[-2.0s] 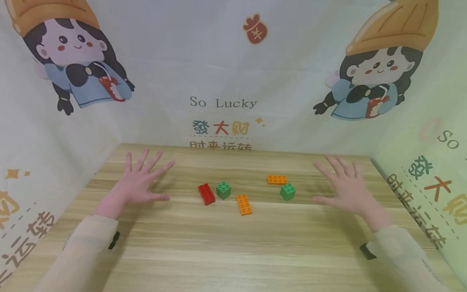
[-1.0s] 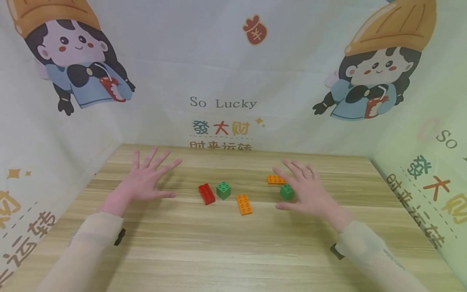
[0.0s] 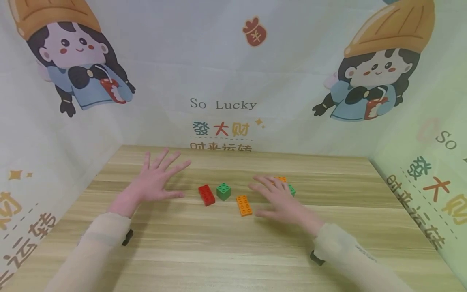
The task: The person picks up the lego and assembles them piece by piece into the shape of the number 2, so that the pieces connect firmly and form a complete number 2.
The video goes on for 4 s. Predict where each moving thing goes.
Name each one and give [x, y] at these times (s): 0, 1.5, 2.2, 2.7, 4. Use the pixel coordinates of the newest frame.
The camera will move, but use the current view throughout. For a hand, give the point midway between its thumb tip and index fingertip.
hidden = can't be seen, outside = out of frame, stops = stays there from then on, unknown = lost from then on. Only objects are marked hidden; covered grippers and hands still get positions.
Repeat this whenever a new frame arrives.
flat orange lego plate: [244, 205] [245, 207] [247, 207] [247, 208] [250, 215]
left hand: [186, 176] [199, 180] [210, 182] [215, 183] [219, 184]
right hand: [245, 195] [239, 199] [240, 204] [242, 206] [249, 209]

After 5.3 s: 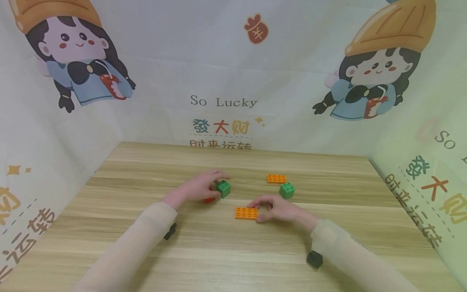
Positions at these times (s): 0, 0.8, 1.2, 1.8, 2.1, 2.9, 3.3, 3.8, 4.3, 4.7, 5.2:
green square lego brick: [223, 189] [223, 189] [224, 189] [225, 192] [226, 194] [232, 199] [234, 202] [237, 204] stops
left hand: [221, 183] [221, 184] [221, 184] [223, 188] [225, 190] [231, 195] [233, 198] stops

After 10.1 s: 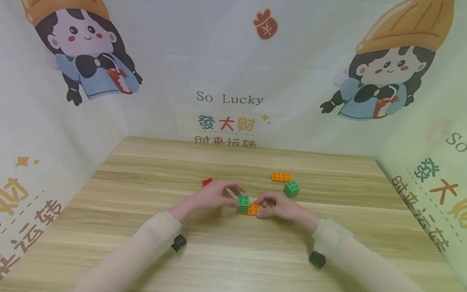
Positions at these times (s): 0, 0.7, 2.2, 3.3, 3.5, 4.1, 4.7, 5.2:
red rectangular lego brick: [207, 182] [207, 182] [207, 182] [214, 195] [214, 195] [215, 196] [217, 192] [224, 186]
left hand: [236, 194] [229, 180] [209, 178] [206, 188] [206, 189] [206, 190] [207, 187] [213, 183]

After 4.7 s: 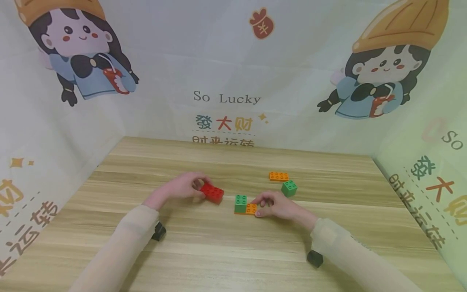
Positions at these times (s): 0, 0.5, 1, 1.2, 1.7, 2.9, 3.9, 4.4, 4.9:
red rectangular lego brick: [212, 192] [218, 186] [228, 184] [231, 185] [235, 187] [244, 196] stops
left hand: [205, 187] [211, 182] [219, 181] [222, 182] [226, 185] [234, 192] stops

